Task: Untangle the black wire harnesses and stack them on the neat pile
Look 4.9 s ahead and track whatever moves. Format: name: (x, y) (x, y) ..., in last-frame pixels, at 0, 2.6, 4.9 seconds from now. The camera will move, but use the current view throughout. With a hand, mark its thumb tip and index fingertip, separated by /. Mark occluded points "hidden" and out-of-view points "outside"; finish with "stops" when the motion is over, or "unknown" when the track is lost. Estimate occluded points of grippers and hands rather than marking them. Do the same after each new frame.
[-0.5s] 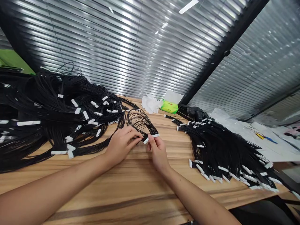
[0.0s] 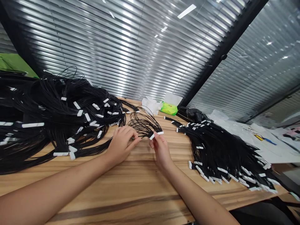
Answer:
black wire harness with white connectors: (145, 122) (124, 146) (119, 148)
left hand: (140, 137)/(136, 140) (131, 137)/(135, 136) (139, 146)/(142, 149)
right hand: (155, 132)/(153, 138) (144, 143)/(141, 155) (140, 146)/(138, 158)

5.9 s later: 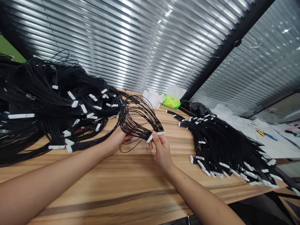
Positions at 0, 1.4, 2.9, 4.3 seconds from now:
black wire harness with white connectors: (140, 120) (144, 120) (142, 122) (147, 117)
left hand: (137, 125)/(138, 126) (137, 132)/(143, 132) (143, 135)/(143, 135) (138, 129)/(136, 135)
right hand: (154, 131)/(151, 142) (152, 130)/(150, 139) (150, 131)/(148, 140) (158, 125)/(155, 129)

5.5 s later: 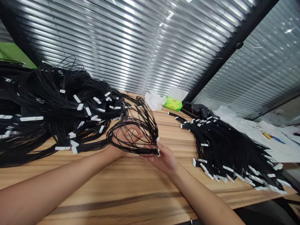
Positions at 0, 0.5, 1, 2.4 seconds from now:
black wire harness with white connectors: (135, 131) (132, 131) (124, 137) (146, 123)
right hand: (155, 141)/(154, 150) (150, 138)/(147, 147) (144, 141)/(140, 152) (155, 131)/(153, 141)

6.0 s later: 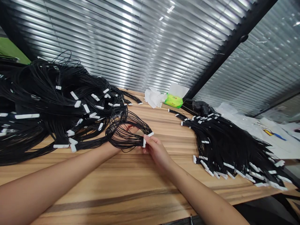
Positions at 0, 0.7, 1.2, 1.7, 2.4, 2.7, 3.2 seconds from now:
black wire harness with white connectors: (128, 131) (146, 119) (150, 117) (147, 118) (145, 122) (145, 121) (150, 116)
left hand: (143, 128)/(142, 127) (143, 129)/(143, 126) (141, 132)/(143, 128) (141, 132)/(142, 133) (144, 134)/(143, 134) (144, 134)/(140, 135) (138, 126)/(137, 130)
right hand: (144, 134)/(142, 144) (157, 127)/(154, 132) (159, 128)/(154, 132) (156, 130)/(152, 137) (153, 130)/(151, 140) (153, 130)/(152, 139) (159, 125)/(158, 129)

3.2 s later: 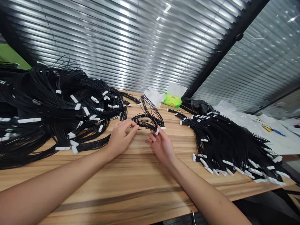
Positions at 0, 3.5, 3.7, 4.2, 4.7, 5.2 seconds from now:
black wire harness with white connectors: (149, 117) (119, 145) (120, 144) (136, 128) (151, 117) (146, 120)
left hand: (138, 127)/(136, 131) (138, 132)/(141, 141) (140, 134)/(141, 141) (141, 128)/(141, 128) (133, 122)/(132, 118) (143, 135)/(144, 133)
right hand: (158, 125)/(157, 129) (141, 141)/(139, 154) (141, 141)/(140, 154) (153, 131)/(147, 136) (162, 126)/(155, 129) (156, 130)/(150, 132)

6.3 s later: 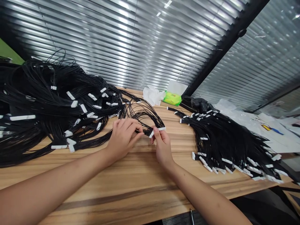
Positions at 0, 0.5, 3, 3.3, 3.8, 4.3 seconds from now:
black wire harness with white connectors: (144, 117) (144, 118) (123, 139) (122, 140) (131, 130) (151, 115)
left hand: (142, 131)/(140, 131) (141, 131)/(143, 131) (139, 136)/(136, 130) (136, 138)/(134, 135) unknown
right hand: (155, 127)/(150, 132) (154, 128)/(150, 134) (145, 139)/(141, 147) (143, 139)/(140, 147) (147, 134)/(142, 140) (161, 125)/(155, 127)

